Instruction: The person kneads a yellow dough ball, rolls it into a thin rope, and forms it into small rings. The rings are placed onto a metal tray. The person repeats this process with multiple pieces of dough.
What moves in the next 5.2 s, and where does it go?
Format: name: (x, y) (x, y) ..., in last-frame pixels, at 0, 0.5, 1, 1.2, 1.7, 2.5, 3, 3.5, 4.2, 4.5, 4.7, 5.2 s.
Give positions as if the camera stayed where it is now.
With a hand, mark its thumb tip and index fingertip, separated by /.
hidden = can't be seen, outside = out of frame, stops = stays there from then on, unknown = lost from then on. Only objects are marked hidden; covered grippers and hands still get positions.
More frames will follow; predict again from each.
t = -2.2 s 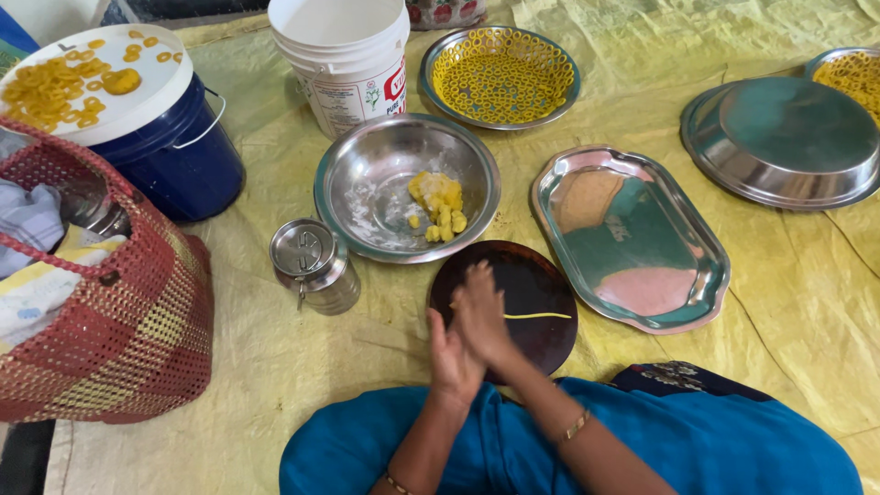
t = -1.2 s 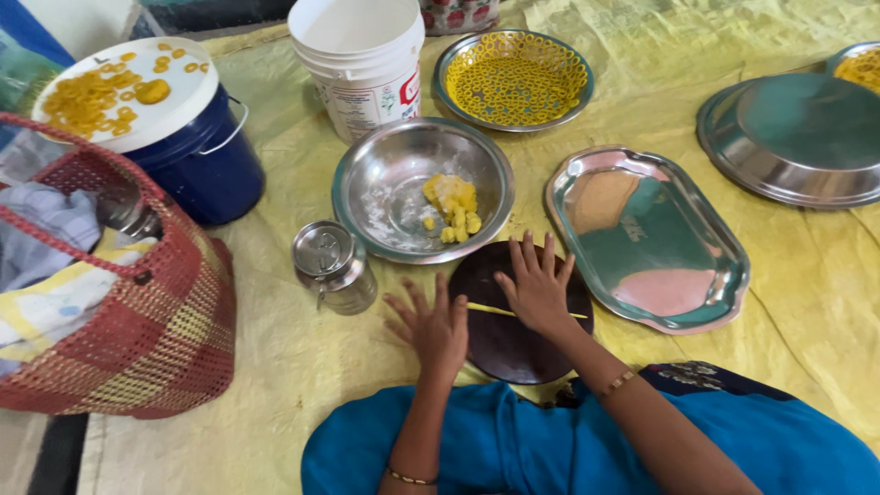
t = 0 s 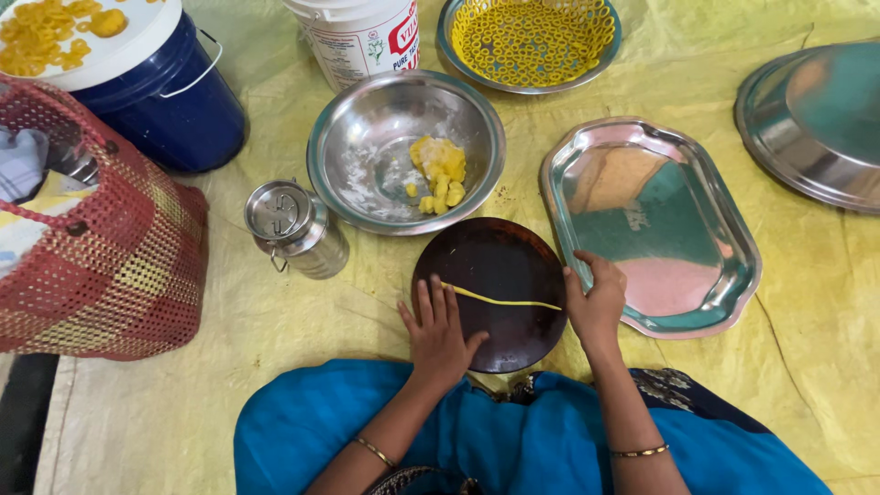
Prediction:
left hand: (485, 335)/(446, 287) (481, 263)/(451, 234) (405, 204)/(415, 151) (518, 246)/(482, 198) (584, 307)/(576, 253) (592, 282)/(580, 233) (592, 344)/(598, 288) (588, 279)/(570, 229) (599, 277)/(587, 224) (606, 293)/(593, 240) (604, 316)/(594, 258) (581, 266)/(560, 219)
right hand: (569, 270)/(578, 254) (577, 270)/(585, 255) (592, 264)/(600, 249) (617, 259)/(612, 248) (607, 262)/(600, 255) (597, 267)/(597, 257) (600, 266)/(595, 257) (613, 258)/(606, 249) (628, 255)/(616, 247) (635, 255)/(625, 246) (637, 255)/(626, 245) (630, 253)/(619, 245)

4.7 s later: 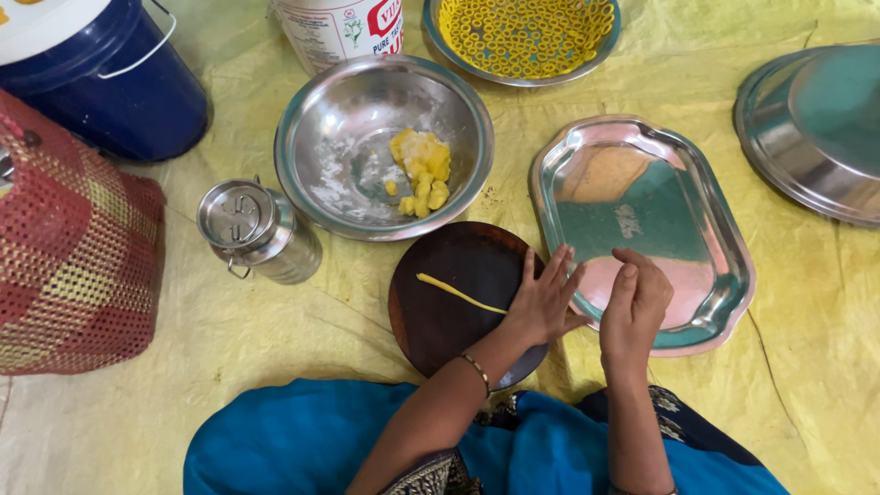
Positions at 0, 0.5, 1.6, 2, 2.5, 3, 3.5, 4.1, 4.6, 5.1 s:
yellow dough rope: (483, 307) (476, 300) (477, 312) (484, 310) (486, 307) (468, 298) (461, 303) (460, 302) (459, 301) (466, 294)
left hand: (590, 322)/(582, 261) (568, 269)/(549, 219) (529, 328)/(520, 269) (516, 286)/(505, 237) (438, 303)/(445, 275) (418, 292)/(415, 282) (549, 336)/(549, 273) (560, 339)/(556, 276) (562, 309)/(556, 252) (563, 324)/(562, 268)
right hand: (629, 267)/(617, 254) (622, 263)/(610, 253) (606, 264)/(595, 254) (604, 264)/(595, 254) (600, 262)/(591, 252) (588, 259)/(583, 250) (588, 266)/(583, 256) (584, 269)/(579, 258) stops

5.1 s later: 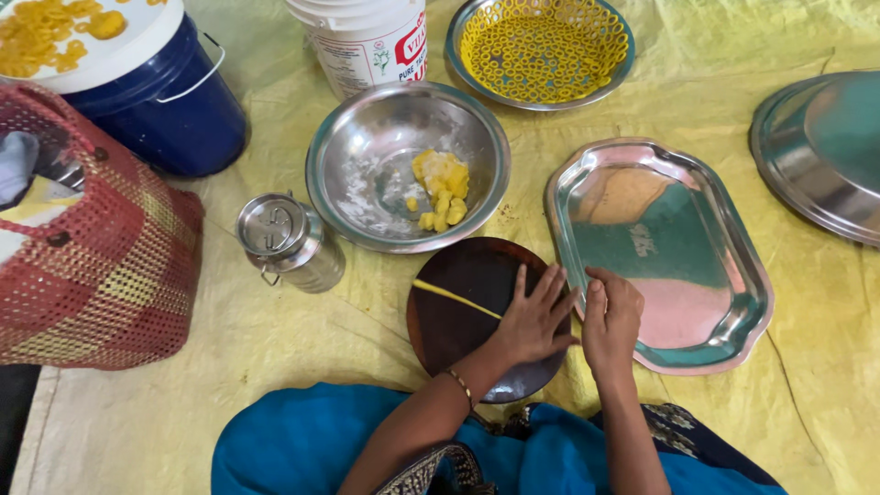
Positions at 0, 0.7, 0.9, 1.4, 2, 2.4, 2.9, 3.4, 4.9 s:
yellow dough rope: (481, 309) (476, 327) (474, 327) (472, 330) (473, 325) (478, 325) (476, 319) (475, 320) (483, 311)
left hand: (578, 343)/(577, 287) (580, 336)/(574, 281) (577, 289)/(565, 240) (558, 323)/(548, 269) (557, 308)/(541, 257) (551, 355)/(519, 301) (556, 375)/(523, 320) (551, 375)/(521, 319) (502, 375)/(507, 352)
right hand: (596, 284)/(590, 272) (607, 280)/(601, 269) (610, 281)/(603, 270) (606, 281)/(600, 270) (603, 280)/(599, 270) (600, 278)/(595, 267) (619, 274)/(612, 266) (611, 273)/(605, 265) (579, 333)/(594, 313)

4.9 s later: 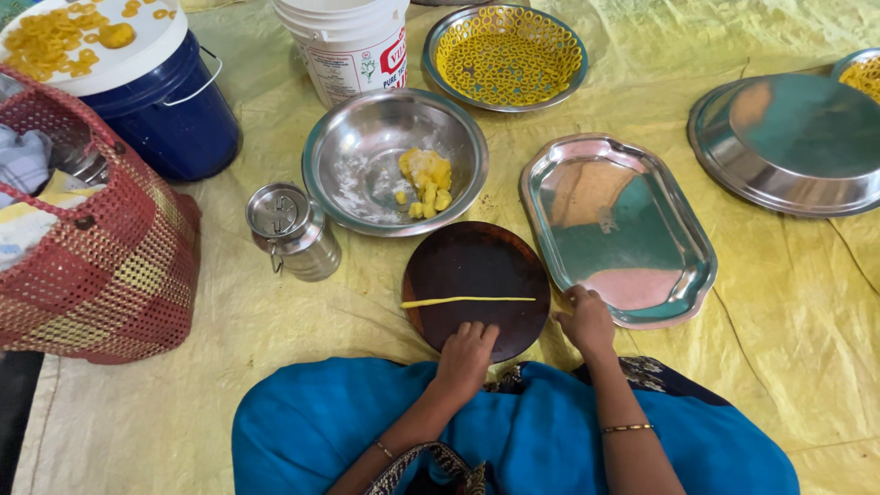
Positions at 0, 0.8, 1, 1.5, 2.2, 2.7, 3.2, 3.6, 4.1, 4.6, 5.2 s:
yellow dough rope: (467, 298) (462, 310) (459, 309) (449, 313) (446, 310) (438, 311) (438, 309) (435, 307) (434, 308) (432, 297) (432, 297)
small yellow dough ring: hidden hidden hidden hidden hidden (500, 303) (503, 309) (504, 311) (506, 313) (518, 300) (510, 305)
left hand: (489, 357)/(493, 334) (503, 316)/(500, 297) (502, 312)/(498, 305) (504, 296)/(500, 297) (509, 303)/(504, 302) (498, 295)/(498, 304) (498, 300)/(503, 310) (500, 307)/(502, 310) (500, 305)/(498, 308) (506, 292)/(505, 274) (508, 302)/(507, 299)
right hand: (556, 315)/(568, 296) (536, 307)/(537, 307) (537, 301)/(538, 293) (519, 308)/(522, 296) (515, 302)/(522, 292) (525, 289)/(525, 291) (512, 301)/(505, 288) (508, 312)/(502, 303) (508, 313)/(507, 307) (524, 297)/(524, 278) (520, 299)/(517, 282)

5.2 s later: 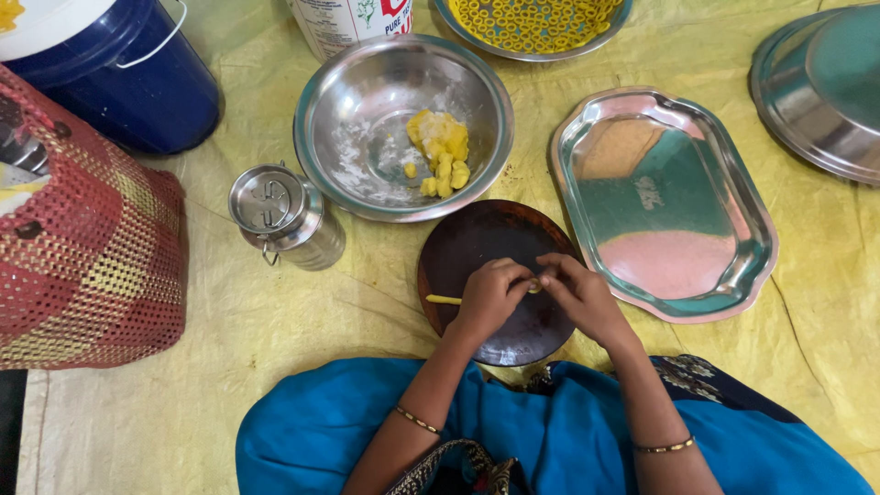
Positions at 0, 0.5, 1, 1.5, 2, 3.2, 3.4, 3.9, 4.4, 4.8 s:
small yellow dough ring: (533, 286) (534, 283) (534, 284) (519, 274) (524, 276) (520, 271) (519, 270) (521, 273) (520, 268) (530, 273)
left hand: (532, 284)/(530, 279) (528, 279)/(533, 282) (527, 278)/(535, 282) (513, 267)/(521, 273) (521, 274)/(531, 269) (515, 271)/(523, 268) (511, 267)/(521, 269) (512, 268)/(522, 267) (513, 260)/(519, 260) (532, 281)/(525, 276)
right hand: (545, 280)/(542, 260) (546, 282)/(541, 266) (547, 275)/(549, 249) (566, 261)/(588, 231) (558, 265)/(578, 233) (549, 270)/(568, 237) (550, 268)/(567, 236) (546, 269)/(558, 243) (544, 273)/(542, 261) (546, 268)/(533, 276)

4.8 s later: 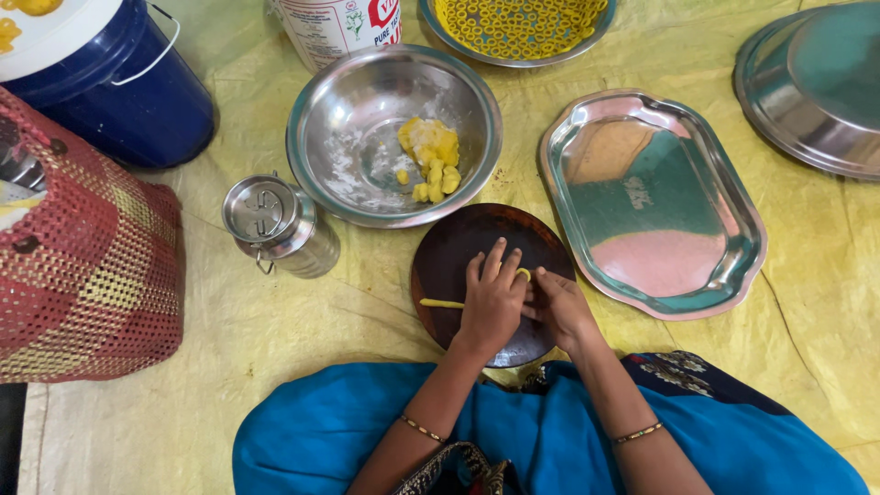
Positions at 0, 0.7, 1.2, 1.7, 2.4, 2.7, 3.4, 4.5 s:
yellow dough rope: (457, 305) (457, 305) (457, 305) (461, 301) (479, 303) (473, 304) (469, 285) (471, 282)
small yellow dough ring: (524, 275) (607, 247) (611, 267) (611, 268) (610, 267) (610, 267) (610, 267) hidden
left hand: (526, 282)/(519, 278) (508, 274)/(503, 265) (501, 269)/(493, 252) (489, 265)/(488, 249) (465, 257)/(464, 249) (458, 297)/(462, 280) (451, 284)/(453, 284) (559, 274)/(540, 226)
right hand: (540, 270)/(528, 278) (607, 249)/(608, 246) (612, 265)/(617, 256) (619, 267)/(615, 260) (507, 271)/(493, 252) (520, 272)/(497, 257) (520, 266)/(517, 262) (578, 220)/(581, 212)

